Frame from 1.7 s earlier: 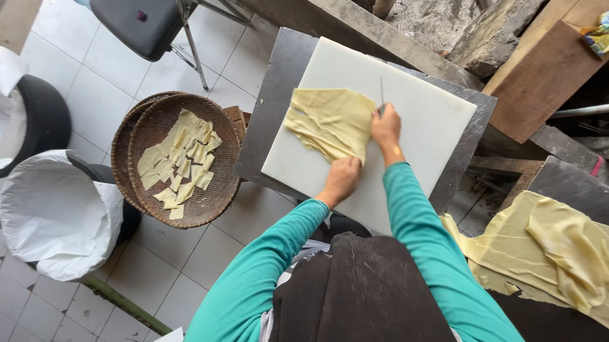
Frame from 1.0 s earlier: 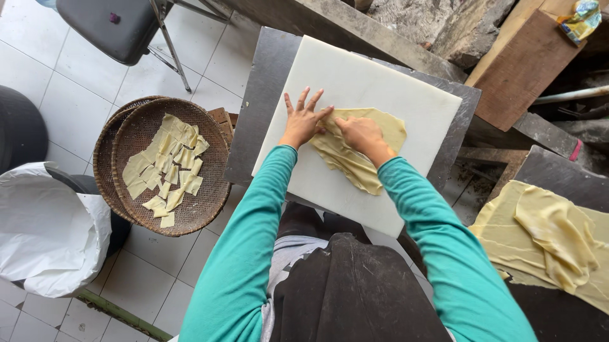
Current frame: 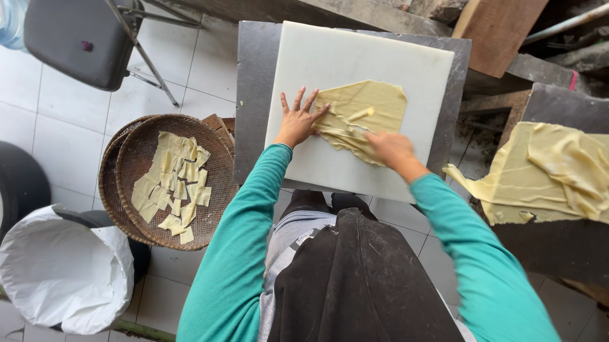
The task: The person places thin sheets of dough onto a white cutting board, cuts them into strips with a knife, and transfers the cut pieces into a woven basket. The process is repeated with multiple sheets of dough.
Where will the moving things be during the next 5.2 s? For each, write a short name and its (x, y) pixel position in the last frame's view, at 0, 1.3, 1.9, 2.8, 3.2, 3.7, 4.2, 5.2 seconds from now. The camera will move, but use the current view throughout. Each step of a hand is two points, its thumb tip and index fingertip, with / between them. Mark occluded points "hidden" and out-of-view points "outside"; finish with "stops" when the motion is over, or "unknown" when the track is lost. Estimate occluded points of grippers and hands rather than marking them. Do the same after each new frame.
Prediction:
small knife with teal handle: (361, 129) (392, 72) (438, 174) (300, 150) (198, 186) (358, 194) (458, 185) outside
white cutting board: (360, 110) (360, 110) (360, 110) (226, 214) (192, 262) (246, 192) (344, 129) (361, 130)
rounded dough sheet: (362, 120) (362, 120) (362, 120) (208, 229) hidden hidden hidden hidden
squarish dough sheet: (569, 165) (569, 165) (569, 165) (569, 165) (569, 165) (569, 165) (569, 165) (606, 213)
left hand: (317, 135)/(329, 106) (379, 105)/(379, 83) (322, 121)/(302, 103) (189, 282)/(200, 282) (183, 335)/(191, 336) (180, 269)/(184, 264) (258, 169)/(256, 171) (517, 204)/(568, 172)
right hand: (370, 149)/(369, 139) (392, 86)/(399, 70) (420, 177)/(432, 175) (301, 174)/(303, 172) (201, 200)/(211, 201) (345, 198)/(347, 200) (458, 194)/(466, 191) outside

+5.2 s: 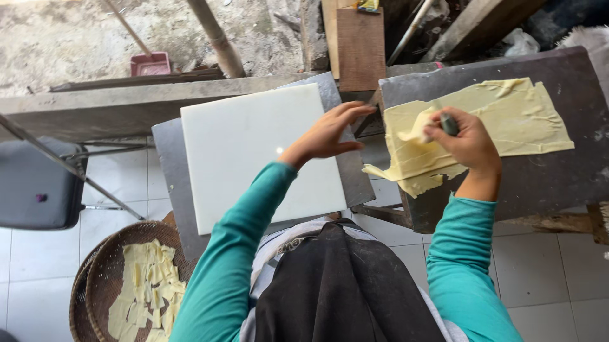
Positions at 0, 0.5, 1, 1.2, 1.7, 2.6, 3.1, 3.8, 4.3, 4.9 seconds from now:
small knife with teal handle: (444, 118) (361, 125) (369, 122) (372, 124) (269, 163) (291, 161) (266, 152) (269, 171) (273, 127) (290, 162)
squarish dough sheet: (422, 128) (327, 171) (355, 161) (349, 177) (288, 157) (221, 156) stops
left hand: (359, 148)/(370, 110) (319, 168)/(321, 154) (333, 163)/(334, 148) (325, 160)/(323, 147) (252, 139)/(258, 144) (238, 191)/(218, 176) (238, 182)/(239, 146) (239, 192)/(238, 151) (266, 152)/(258, 132) (272, 147)/(265, 128)
right hand: (427, 132)/(429, 127) (351, 144)/(352, 142) (357, 145)/(357, 142) (361, 146)/(362, 146) (262, 173)/(266, 173) (295, 169)/(293, 159) (286, 157)/(270, 153) (285, 174)/(269, 171) (277, 138)/(276, 125) (294, 172)/(293, 160)

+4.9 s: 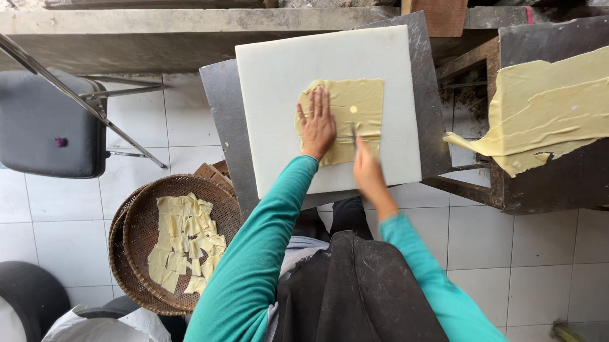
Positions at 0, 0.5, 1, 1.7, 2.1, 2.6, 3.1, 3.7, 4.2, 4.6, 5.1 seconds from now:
small knife with teal handle: (354, 138) (353, 179) (411, 178) (362, 187) (171, 227) (269, 221) (395, 176) outside outside outside (462, 110)
white cutting board: (329, 112) (329, 112) (319, 136) (268, 210) (163, 292) (215, 281) (297, 155) (298, 129) stops
squarish dough sheet: (343, 121) (343, 121) (329, 149) (259, 236) (141, 322) hidden hidden hidden hidden hidden hidden
long tapered dough sheet: (550, 122) (550, 122) (550, 122) (550, 122) (550, 122) (550, 122) (550, 122) (550, 122) (584, 121) outside (299, 123)
left hand: (329, 116)/(324, 92) (348, 119)/(345, 98) (249, 190)/(232, 187) (205, 303)/(213, 299) outside outside (216, 228)/(223, 227) (382, 158)/(378, 150) (445, 146)/(441, 149) (377, 93)/(381, 86) (181, 120)/(165, 116)
right hand: (357, 150)/(358, 135) (352, 205)/(356, 180) (404, 175)/(407, 172) (356, 203)/(359, 204) (182, 238)/(197, 232) (275, 236)/(284, 238) (382, 173)/(389, 179) outside outside outside (443, 100)/(449, 103)

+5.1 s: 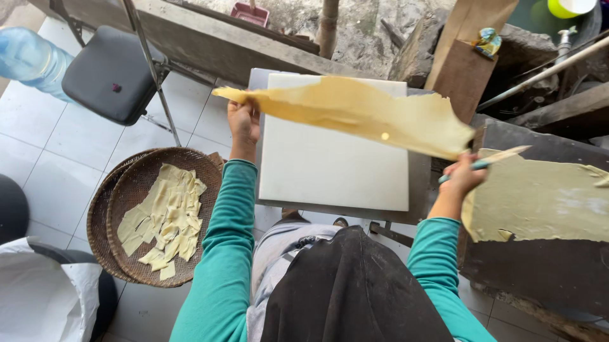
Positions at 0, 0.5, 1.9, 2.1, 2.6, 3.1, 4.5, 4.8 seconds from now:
small knife with teal handle: (483, 163) (365, 128) (602, 290) (430, 172) (338, 135) (375, 111) (327, 165) (298, 154)
long tapered dough sheet: (352, 109) (327, 119) (327, 119) (294, 131) (276, 155) (315, 147) (347, 146) (347, 146)
left hand: (249, 99)/(237, 92) (338, 141)/(343, 123) (433, 166)/(452, 152) (321, 144)/(329, 131) (316, 163)/(317, 159) (349, 186)/(356, 178) (273, 167)/(275, 151) (295, 169)/(291, 149)
right hand: (469, 150)/(474, 155) (368, 137)/(368, 129) (589, 271)/outside (426, 167)/(431, 168) (331, 141)/(340, 138) (370, 122)/(378, 118) (332, 176)/(332, 161) (300, 175)/(302, 155)

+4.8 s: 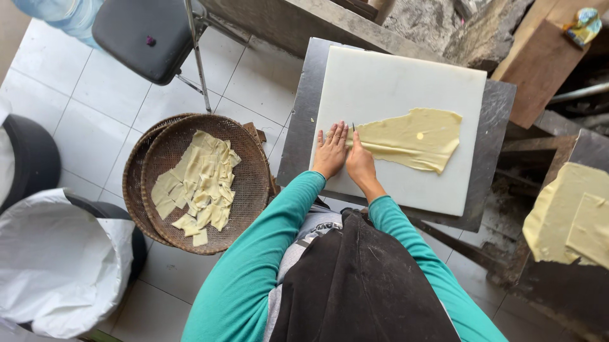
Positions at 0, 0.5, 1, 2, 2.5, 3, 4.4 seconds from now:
small knife with teal handle: (354, 132) (372, 124) (400, 162) (409, 128) (430, 108) (408, 155) (457, 105)
left hand: (348, 147)/(347, 126) (358, 141)/(358, 119) (373, 143)/(374, 112) (373, 144)/(380, 108) (386, 125)/(383, 97) (397, 119)/(395, 95) (423, 111)/(423, 81)
right hand: (354, 154)/(358, 134) (371, 142)/(375, 126) (403, 175)/(399, 162) (432, 135)/(415, 128) (439, 122)/(436, 105) (414, 166)/(415, 148) (464, 110)/(449, 103)

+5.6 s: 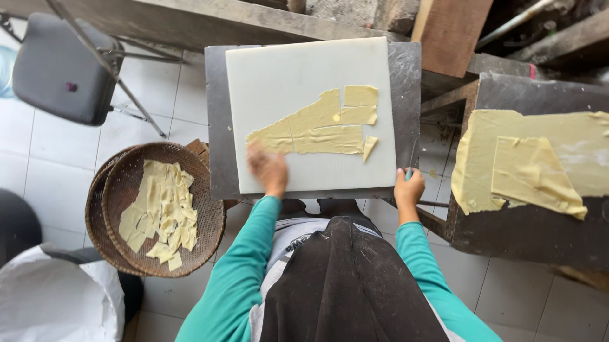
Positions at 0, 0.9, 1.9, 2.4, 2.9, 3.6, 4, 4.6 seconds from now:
small knife with teal handle: (410, 167) (366, 182) (353, 193) (497, 176) (590, 184) (489, 150) (441, 127) (388, 127)
white cutting board: (310, 115) (260, 199) (238, 204) (325, 138) (349, 137) stops
long tapered dough sheet: (321, 126) (262, 200) hidden hidden hidden hidden hidden hidden
short dough sheet with straight edge: (533, 175) (533, 175) (533, 175) (533, 175) (534, 165) (431, 170) (383, 153) (313, 114)
left hand: (283, 155)/(259, 146) (194, 232)/(202, 235) (178, 272)/(188, 272) (242, 180)/(244, 184) (305, 158)/(290, 144) (408, 187)/(409, 168) (367, 138)/(365, 126) (303, 157)/(305, 151)
right hand: (396, 172)/(404, 172) (348, 194)/(353, 190) (340, 196)/(341, 202) (494, 184)/(502, 181) (577, 190)/(588, 186) (473, 167)/(468, 162) (447, 143)/(445, 134) (376, 138)/(381, 133)

